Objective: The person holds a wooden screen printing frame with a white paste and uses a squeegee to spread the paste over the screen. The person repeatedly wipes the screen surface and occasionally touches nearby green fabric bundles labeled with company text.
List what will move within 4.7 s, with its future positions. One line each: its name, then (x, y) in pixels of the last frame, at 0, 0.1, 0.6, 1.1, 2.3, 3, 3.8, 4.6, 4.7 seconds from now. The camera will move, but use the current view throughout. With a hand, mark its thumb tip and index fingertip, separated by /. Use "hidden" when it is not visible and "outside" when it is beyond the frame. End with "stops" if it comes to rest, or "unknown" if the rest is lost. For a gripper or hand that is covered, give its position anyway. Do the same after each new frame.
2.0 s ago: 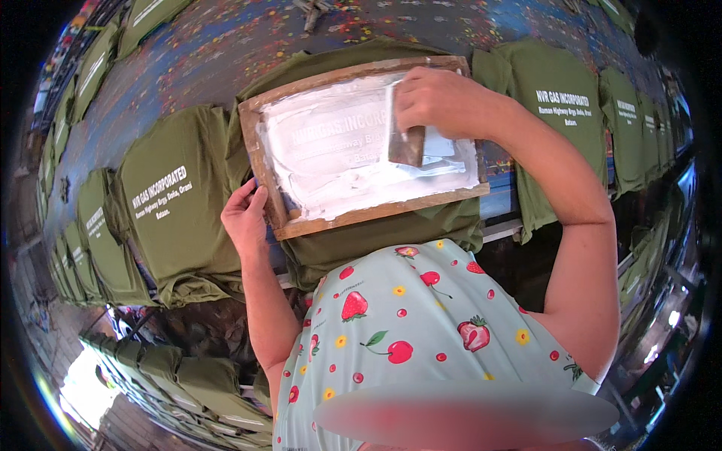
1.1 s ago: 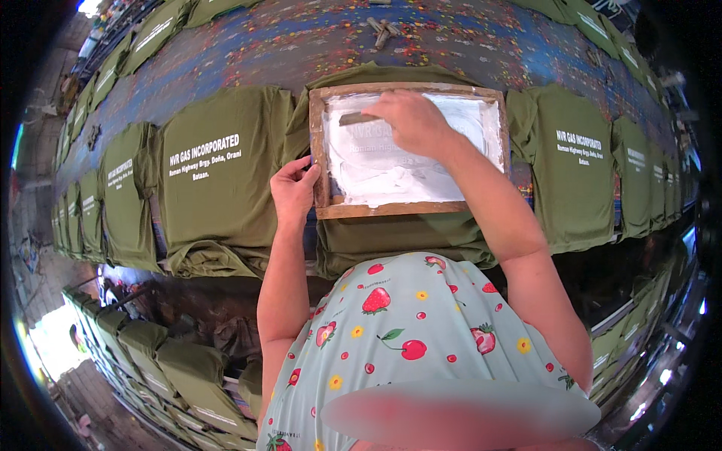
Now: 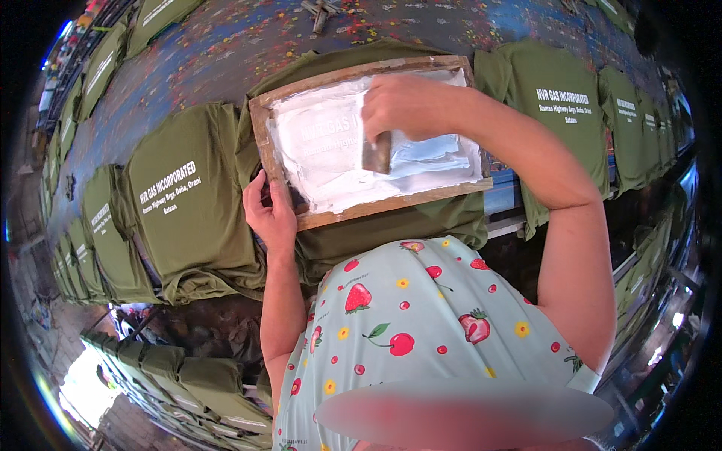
paint-stained flat squeegee: (378, 144) (403, 141) (426, 182) (436, 183) (434, 182) (432, 151) (338, 140) (430, 166) (430, 170)
left hand: (273, 183)/(264, 173) (271, 182)/(262, 173) (277, 186)/(258, 169) (282, 187)/(264, 166) (286, 186)/(270, 164) (289, 176)/(273, 162) (286, 178)/(270, 162) (279, 182)/(259, 166) (279, 183)/(256, 165)
right hand: (393, 126)/(383, 137) (426, 123)/(414, 132) (447, 198)/(436, 184) (486, 140)/(489, 119) (400, 162)/(403, 156) (450, 155)/(429, 146) (363, 140)/(336, 138) (463, 152)/(445, 146) (453, 177)/(439, 167)

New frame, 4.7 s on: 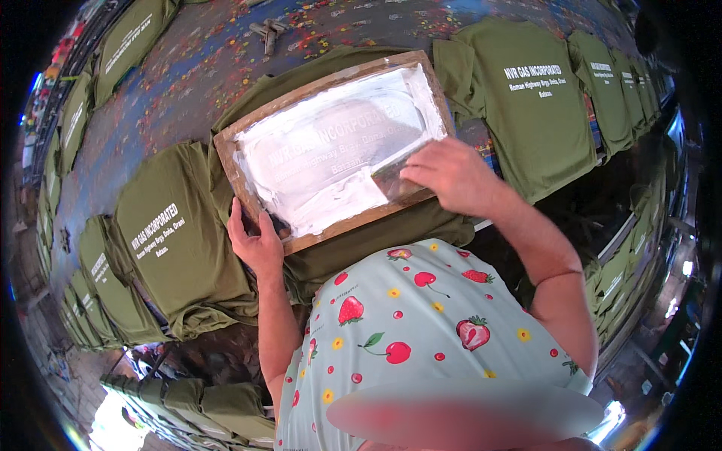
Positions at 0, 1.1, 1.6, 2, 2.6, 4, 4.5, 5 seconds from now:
wooden screen printing frame: (335, 149) (335, 148) (460, 175) (529, 229) (589, 176) (584, 176) (586, 193) (608, 195)
paint-stained flat squeegee: (406, 175) (655, 207) stops
left hand: (260, 213)/(234, 199) (259, 226)/(241, 216) (357, 222)/(328, 185) (453, 254)/(439, 209) (557, 210)/(543, 169) (512, 110)/(494, 71) (559, 121)/(550, 88) (595, 233)/(592, 198)
right hand: (428, 180)/(412, 173) (467, 135)/(464, 117) (572, 204)/(563, 183) (593, 277)/(590, 255) (634, 195)/(628, 184) (641, 172)/(633, 159) (635, 191)/(629, 178) (638, 193)/(630, 180)

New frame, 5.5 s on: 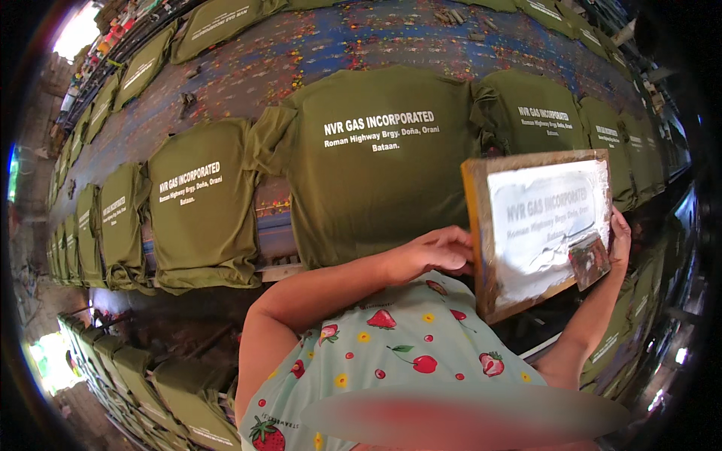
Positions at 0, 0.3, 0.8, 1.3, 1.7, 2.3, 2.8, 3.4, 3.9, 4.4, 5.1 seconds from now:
wooden screen printing frame: (546, 229) (524, 243) (524, 255) (529, 262) (532, 203) (380, 132) (375, 138) (373, 139) (372, 140) (377, 134) (377, 133)
left hand: (458, 266)/(479, 243) (402, 231)/(402, 196) (425, 137)/(398, 103) (460, 243)/(468, 219) (474, 250)/(462, 195) (302, 173)/(289, 152) (304, 173)/(290, 153) (303, 174)/(287, 155) (301, 175)/(286, 157) (295, 175)/(283, 156) (292, 175)/(280, 156)
right hand: (612, 215)/(607, 204) (602, 218)/(595, 210) (603, 240)/(596, 230) (599, 256)/(591, 245) (602, 218)/(594, 206) (487, 137)/(479, 126) (478, 142)/(473, 131) (477, 144)/(472, 132) (477, 145)/(472, 132) (470, 145)/(465, 130) (467, 145)/(463, 130)

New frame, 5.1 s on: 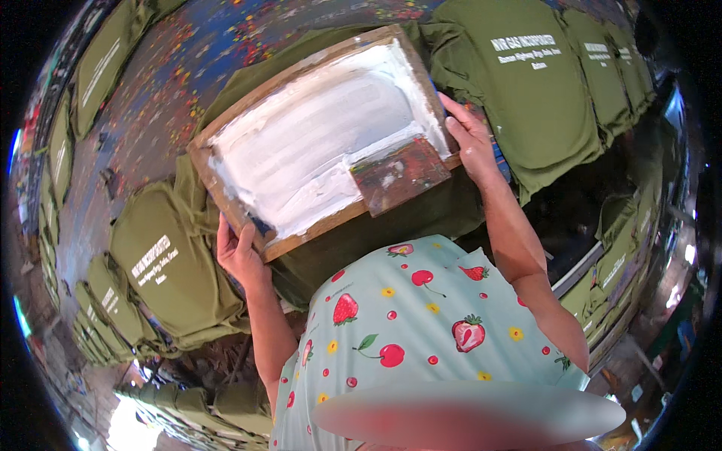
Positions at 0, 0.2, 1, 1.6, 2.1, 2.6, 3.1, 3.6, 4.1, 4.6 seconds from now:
paint-stained flat squeegee: (399, 176) (399, 176) (373, 164) (340, 171) (251, 122) (251, 127) (290, 192) (307, 121) (348, 85) (381, 154)
left hand: (249, 226)/(228, 207) (254, 222)/(230, 206) (259, 215)/(235, 197) (260, 212)/(235, 193) (259, 214)/(234, 195) (261, 213)/(236, 196) (259, 214)/(234, 197) (243, 213)/(231, 203) (240, 218)/(228, 207) (238, 219)/(223, 211)
right hand: (447, 120)/(437, 97) (452, 114)/(444, 93) (409, 169)/(380, 159) (365, 161)/(340, 163) (269, 114)/(246, 114) (273, 118)/(250, 118) (320, 192)/(291, 193) (340, 118)/(311, 118) (387, 82)/(365, 81) (416, 153)/(389, 149)

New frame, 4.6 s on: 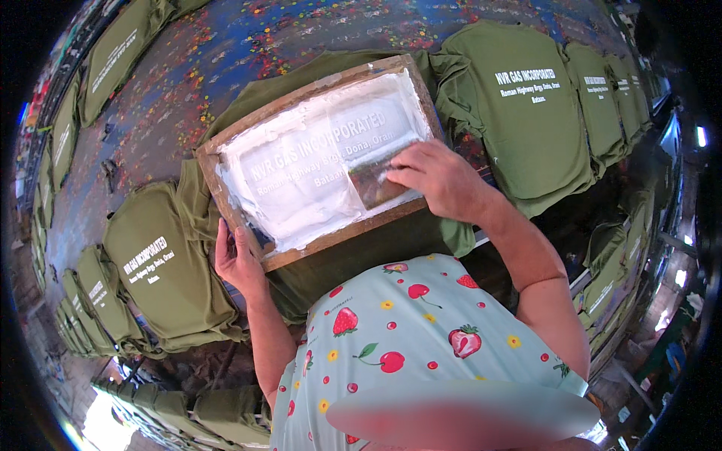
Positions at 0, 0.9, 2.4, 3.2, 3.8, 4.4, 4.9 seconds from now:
paint-stained flat squeegee: (384, 178) (296, 223) (378, 193) (299, 227) (256, 178) (382, 154) (391, 205)
left hand: (238, 228)/(223, 218) (248, 219)/(236, 209) (236, 225)/(224, 214) (246, 221)/(235, 210) (244, 221)/(233, 211) (235, 228)/(225, 217) (225, 219)/(225, 209)
right hand: (417, 180)/(392, 174) (322, 222)/(295, 222) (408, 181)/(383, 181) (325, 226)/(300, 225) (278, 149)/(257, 163) (411, 127)/(391, 139) (411, 222)/(401, 205)

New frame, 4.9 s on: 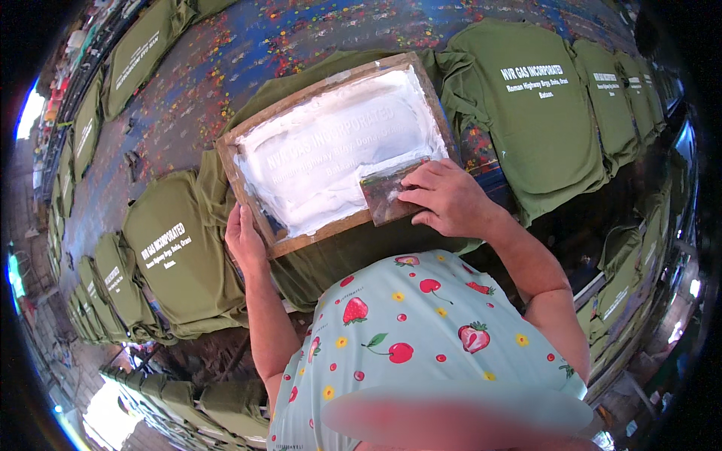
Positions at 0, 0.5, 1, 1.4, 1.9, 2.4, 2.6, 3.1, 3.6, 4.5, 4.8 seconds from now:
wooden screen printing frame: (337, 153) (337, 154) (333, 152) (362, 181) (513, 212) (564, 254) (577, 224) (582, 184) (583, 181) (602, 168) (604, 175)
paint-stained flat squeegee: (398, 194) (600, 197) stops
left hand: (242, 208)/(242, 199) (244, 206)/(243, 197) (242, 221)/(234, 206) (265, 262)/(256, 242) (421, 255)/(411, 220) (504, 303)/(511, 264) (525, 282)/(532, 251) (528, 211)/(529, 206) (511, 116)/(485, 81) (548, 82)/(527, 52) (573, 91)/(562, 61)
right hand: (418, 211)/(408, 194) (447, 137)/(446, 116) (459, 137)/(453, 116) (492, 144)/(480, 119) (595, 227)/(593, 207) (633, 236)/(627, 218) (636, 194)/(629, 178) (644, 168)/(632, 153) (644, 167)/(634, 153) (647, 161)/(638, 148) (649, 170)/(640, 158)

